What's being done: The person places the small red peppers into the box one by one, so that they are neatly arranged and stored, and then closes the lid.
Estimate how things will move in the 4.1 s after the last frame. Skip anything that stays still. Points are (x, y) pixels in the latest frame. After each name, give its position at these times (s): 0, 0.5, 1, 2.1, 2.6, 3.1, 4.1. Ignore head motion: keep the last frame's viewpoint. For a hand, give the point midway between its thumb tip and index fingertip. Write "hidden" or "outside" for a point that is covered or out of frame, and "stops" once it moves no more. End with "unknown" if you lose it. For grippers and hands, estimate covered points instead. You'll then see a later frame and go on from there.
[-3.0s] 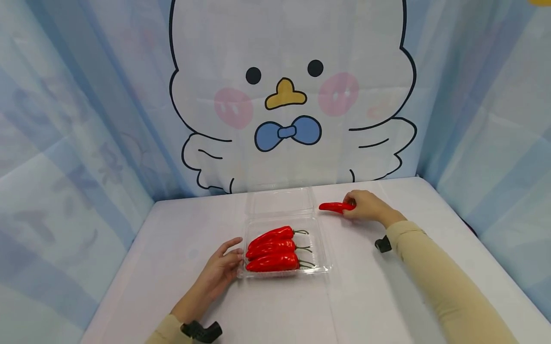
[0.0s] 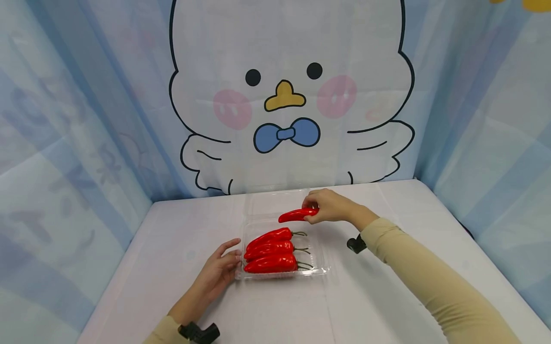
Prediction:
small red pepper: (298, 215) (290, 219) (283, 222) (267, 229) (273, 227) stops
left hand: (242, 246) (241, 245) (241, 246) (241, 245) (241, 239) (248, 231) (247, 219)
right hand: (306, 215) (300, 218) (290, 220) (273, 221) (309, 205) (316, 218) (316, 209)

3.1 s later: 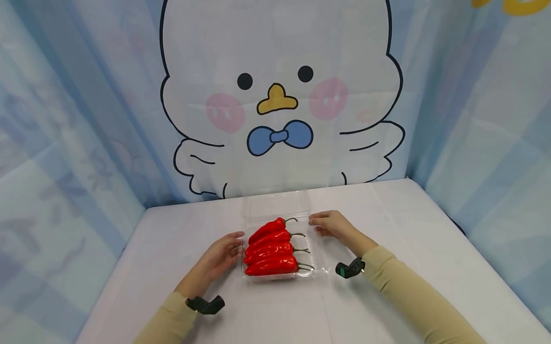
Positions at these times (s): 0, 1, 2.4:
left hand: (243, 234) (242, 222) (242, 278)
right hand: (311, 219) (310, 210) (328, 275)

